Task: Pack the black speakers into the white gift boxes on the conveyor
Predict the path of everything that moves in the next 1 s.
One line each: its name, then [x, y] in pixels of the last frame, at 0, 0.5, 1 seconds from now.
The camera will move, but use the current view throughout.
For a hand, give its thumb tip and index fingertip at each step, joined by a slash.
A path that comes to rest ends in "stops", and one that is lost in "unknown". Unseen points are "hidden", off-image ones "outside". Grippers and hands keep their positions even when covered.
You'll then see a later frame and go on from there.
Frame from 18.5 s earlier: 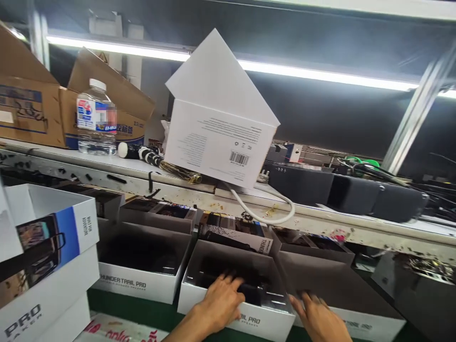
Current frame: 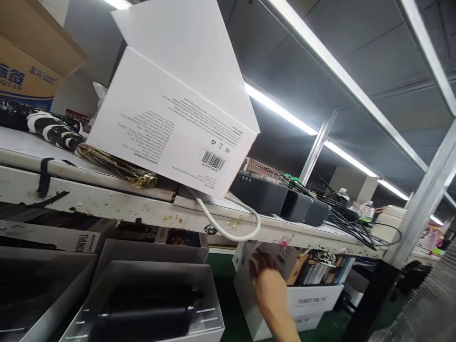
right hand: [253, 263]/[252, 258] [281, 287]/[276, 284] [286, 277]/[281, 277]

